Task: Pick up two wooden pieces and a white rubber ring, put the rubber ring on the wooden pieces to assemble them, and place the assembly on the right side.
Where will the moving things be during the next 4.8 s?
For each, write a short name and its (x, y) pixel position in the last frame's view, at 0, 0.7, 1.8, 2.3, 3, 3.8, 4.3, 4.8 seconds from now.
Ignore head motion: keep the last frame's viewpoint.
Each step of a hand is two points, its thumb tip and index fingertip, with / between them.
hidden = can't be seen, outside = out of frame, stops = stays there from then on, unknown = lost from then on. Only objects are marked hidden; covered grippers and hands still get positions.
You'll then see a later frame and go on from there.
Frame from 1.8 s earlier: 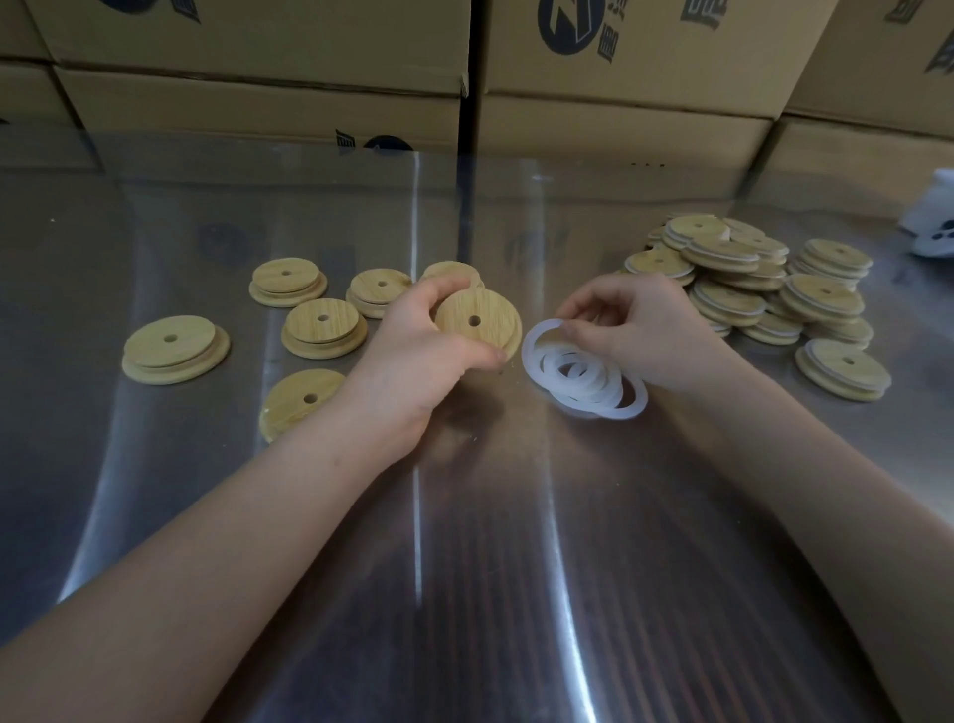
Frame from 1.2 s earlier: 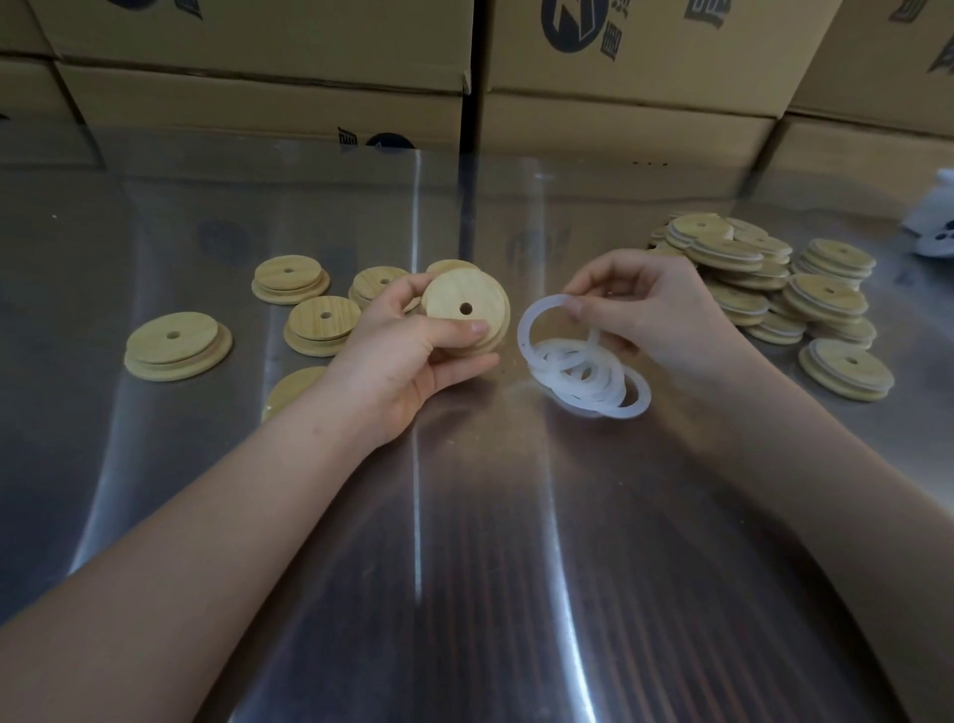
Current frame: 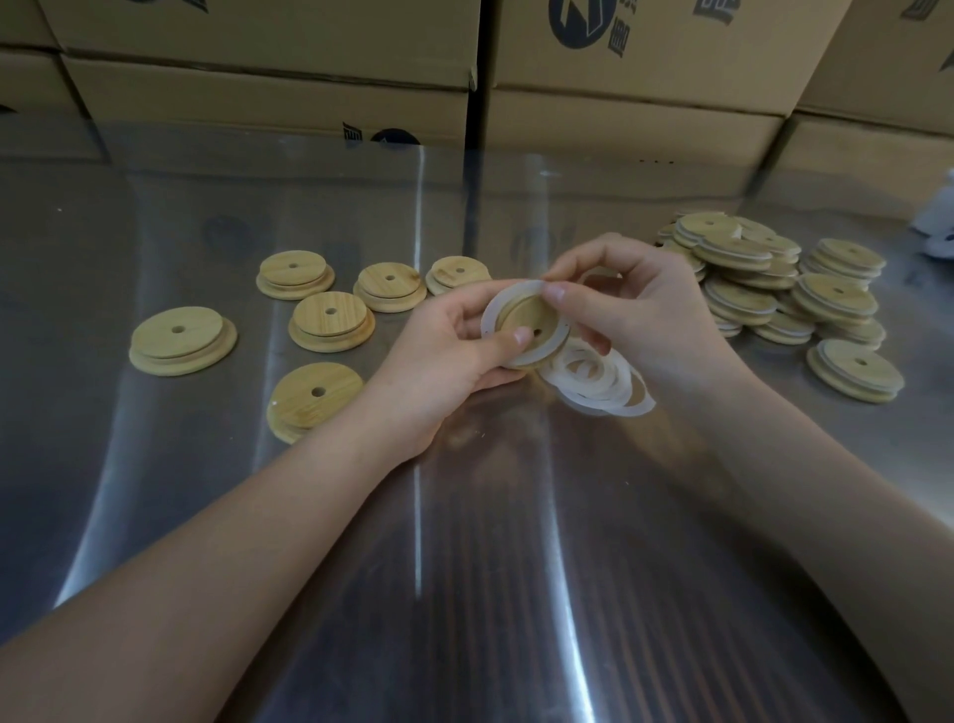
round wooden lid with hole: (529, 326) (521, 319) (516, 314) (516, 315) (507, 313) (493, 308) (500, 318) (498, 315)
white rubber ring: (525, 323) (521, 318) (518, 320) (521, 327) (507, 313) (495, 314) (506, 329) (503, 324)
left hand: (528, 335)/(543, 290) (517, 325)/(537, 264) (503, 297)/(498, 300) (498, 306)/(486, 310) (501, 313)/(515, 270) (509, 308)/(511, 287) (515, 323)/(492, 299) (507, 320)/(521, 259)
right hand: (543, 287)/(549, 281) (550, 291)/(557, 290) (543, 294)/(547, 290) (545, 292)/(543, 284) (543, 297)/(522, 261) (535, 299)/(527, 286) (537, 302)/(537, 288) (538, 297)/(534, 298)

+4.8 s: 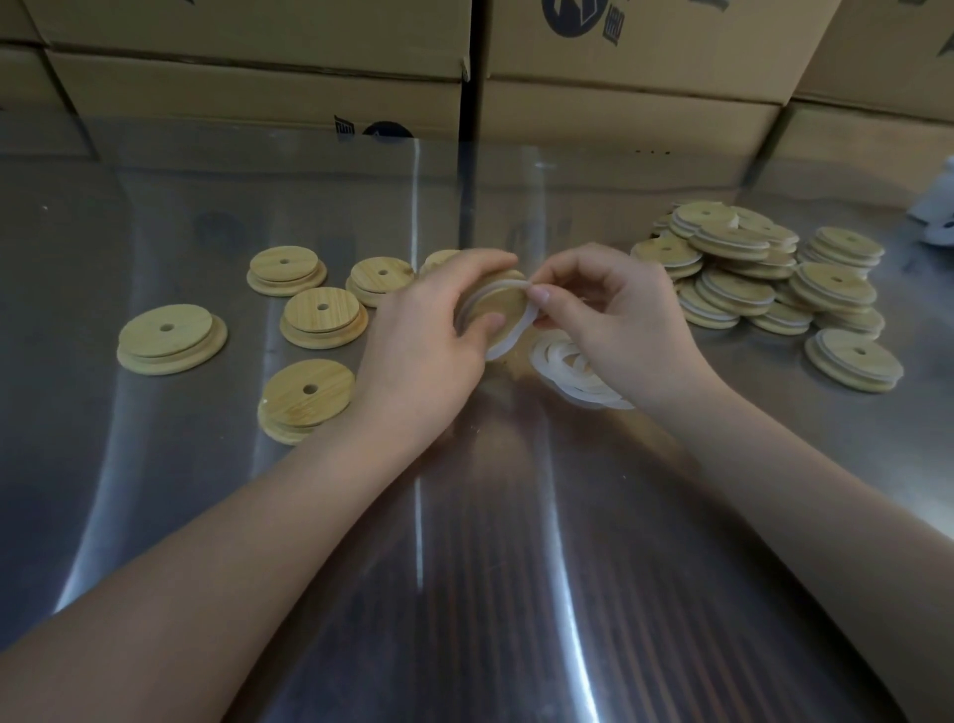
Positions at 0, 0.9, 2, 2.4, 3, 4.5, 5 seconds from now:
left hand: (502, 313)/(514, 251) (510, 323)/(498, 286) (510, 308)/(499, 293) (502, 328)/(497, 287) (516, 298)/(510, 284) (502, 280)/(501, 271) (503, 284)/(507, 268)

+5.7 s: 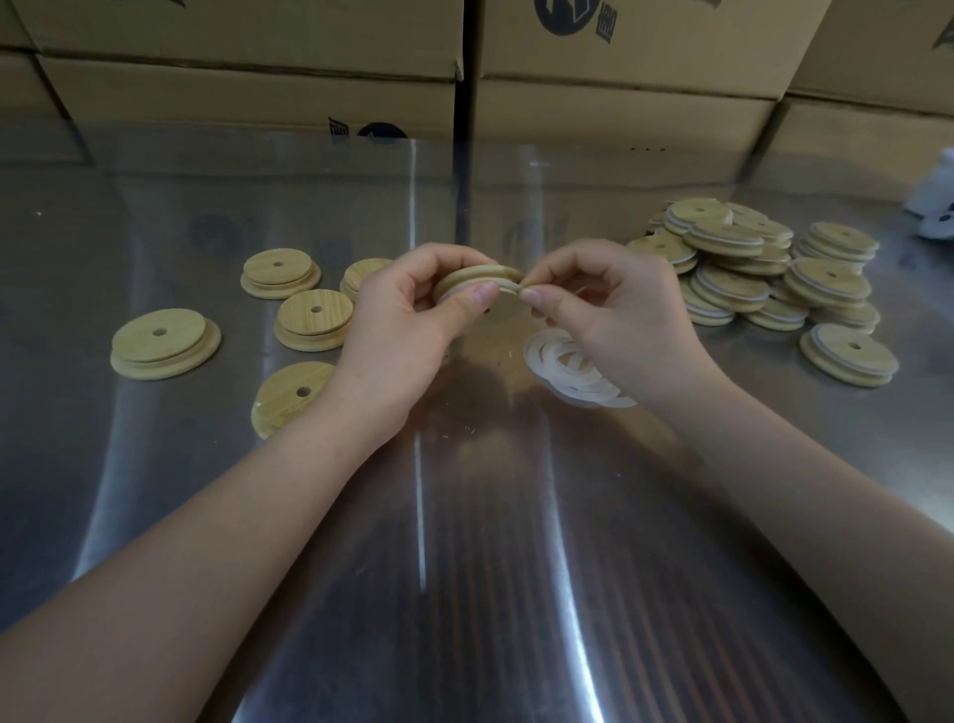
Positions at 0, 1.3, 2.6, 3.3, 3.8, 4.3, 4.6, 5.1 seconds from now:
round wooden lid with hole: (479, 291) (487, 304) (654, 250) (689, 239) (673, 234) stops
white rubber ring: (484, 297) (488, 299) (654, 247) (689, 236) (673, 234) stops
round wooden lid with hole: (316, 319) (316, 319) (316, 319) (316, 319) (364, 327) (409, 334) (436, 338) (445, 339)
left hand: (492, 286)/(500, 264) (471, 285)/(488, 253) (474, 321)/(513, 319) (409, 299)/(426, 275) (375, 320)/(344, 282) (395, 317)/(393, 280) (456, 339)/(449, 291) (486, 344)/(453, 293)
right hand: (521, 290)/(527, 287) (519, 295)/(524, 271) (654, 267)/(670, 234) (701, 260)/(707, 222) (580, 300)/(562, 297) (564, 338)/(553, 340) (564, 337)/(562, 336) (566, 335)/(566, 334)

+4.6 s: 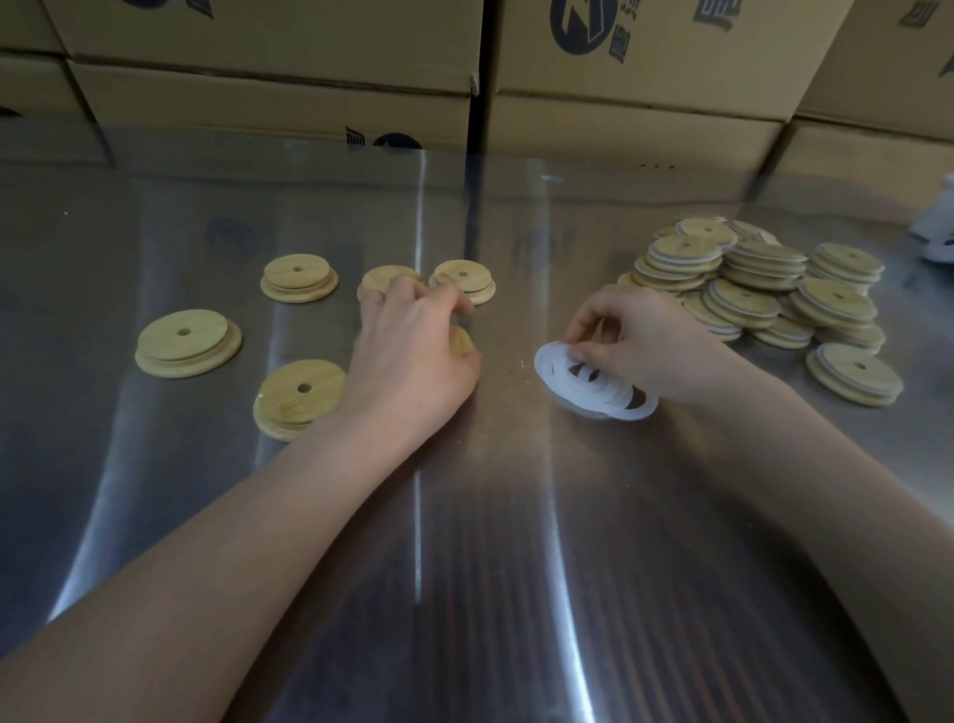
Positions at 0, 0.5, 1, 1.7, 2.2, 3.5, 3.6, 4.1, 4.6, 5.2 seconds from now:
round wooden lid with hole: (452, 346) (461, 347) (462, 347) (474, 330) (487, 323) (530, 331) (530, 330) (530, 334) (526, 330) (516, 330)
white rubber ring: (575, 370) (575, 369) (576, 361) (557, 343) (539, 342) (531, 333) (532, 332) (531, 334) (526, 332) (519, 333)
left hand: (470, 347)/(464, 300) (499, 353)/(467, 302) (505, 364)/(433, 309) (497, 305)/(491, 294) (499, 261)/(498, 276) (531, 331)/(548, 277) (529, 332)/(550, 276) (527, 317)/(534, 294) (513, 301)/(505, 305) (503, 304)/(518, 283)
right hand: (574, 348)/(573, 347) (577, 347)/(578, 345) (578, 331)/(564, 326) (567, 310)/(569, 306) (560, 307)/(561, 308) (552, 296)/(552, 293) (553, 296)/(554, 296) (555, 301)/(553, 301) (549, 298)/(545, 293) (544, 297)/(530, 287)

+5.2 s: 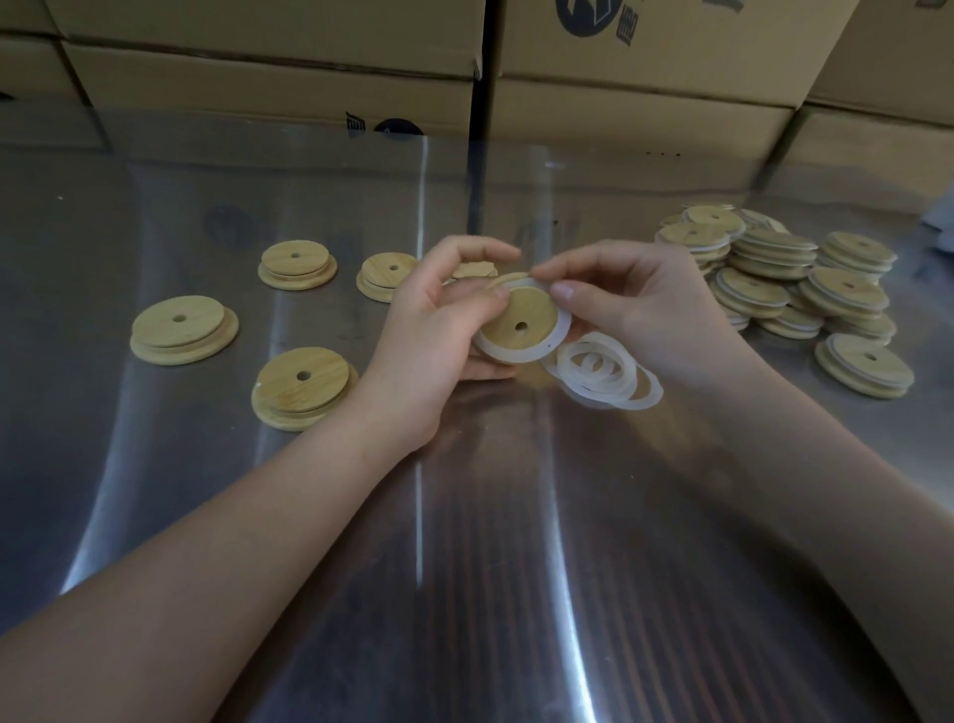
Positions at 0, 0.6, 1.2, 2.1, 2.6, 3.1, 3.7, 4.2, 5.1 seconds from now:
round wooden lid with hole: (519, 316) (511, 308) (508, 299) (501, 298) (509, 308) (499, 304) (499, 305) (503, 308) (496, 303)
white rubber ring: (522, 321) (511, 302) (508, 295) (505, 305) (510, 311) (503, 315) (502, 314) (507, 316) (499, 309)
left hand: (505, 291)/(521, 269) (503, 298)/(511, 264) (501, 296)/(506, 245) (517, 302)/(497, 263) (507, 303)/(538, 255) (523, 312)/(532, 271) (518, 308)/(503, 277) (516, 307)/(529, 262) (510, 323)/(524, 284)
right hand: (548, 284)/(534, 273) (550, 288)/(545, 267) (551, 286)/(546, 272) (539, 289)/(538, 272) (549, 294)/(555, 277) (544, 298)/(541, 291) (530, 306)/(537, 275) (545, 295)/(577, 248) (542, 305)/(562, 255)

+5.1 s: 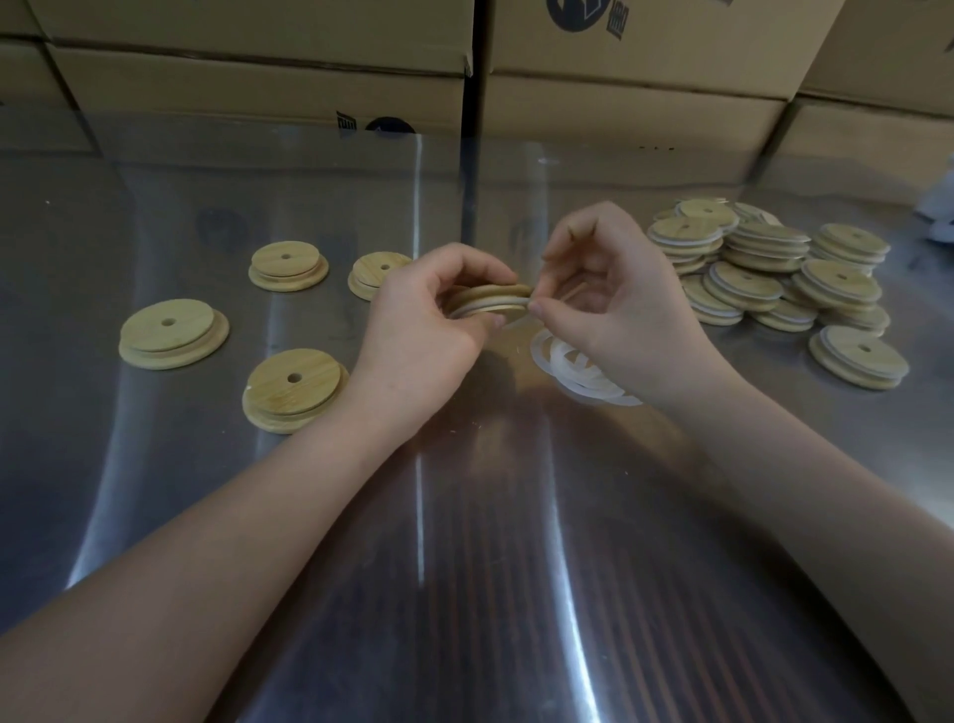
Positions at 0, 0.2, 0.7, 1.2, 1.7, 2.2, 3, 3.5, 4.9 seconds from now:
left hand: (501, 321)/(514, 281) (511, 317)/(515, 283) (500, 292)/(520, 260) (507, 289)/(528, 247) (506, 299)/(520, 262) (507, 277)/(510, 271) (503, 268)/(506, 263) (498, 270)/(504, 270) (497, 275)/(500, 278)
right hand: (533, 302)/(552, 252) (530, 299)/(555, 252) (526, 300)/(553, 252) (537, 289)/(567, 245) (545, 293)/(579, 243) (521, 302)/(540, 249) (533, 297)/(565, 238) (530, 293)/(565, 243) (529, 298)/(559, 245)

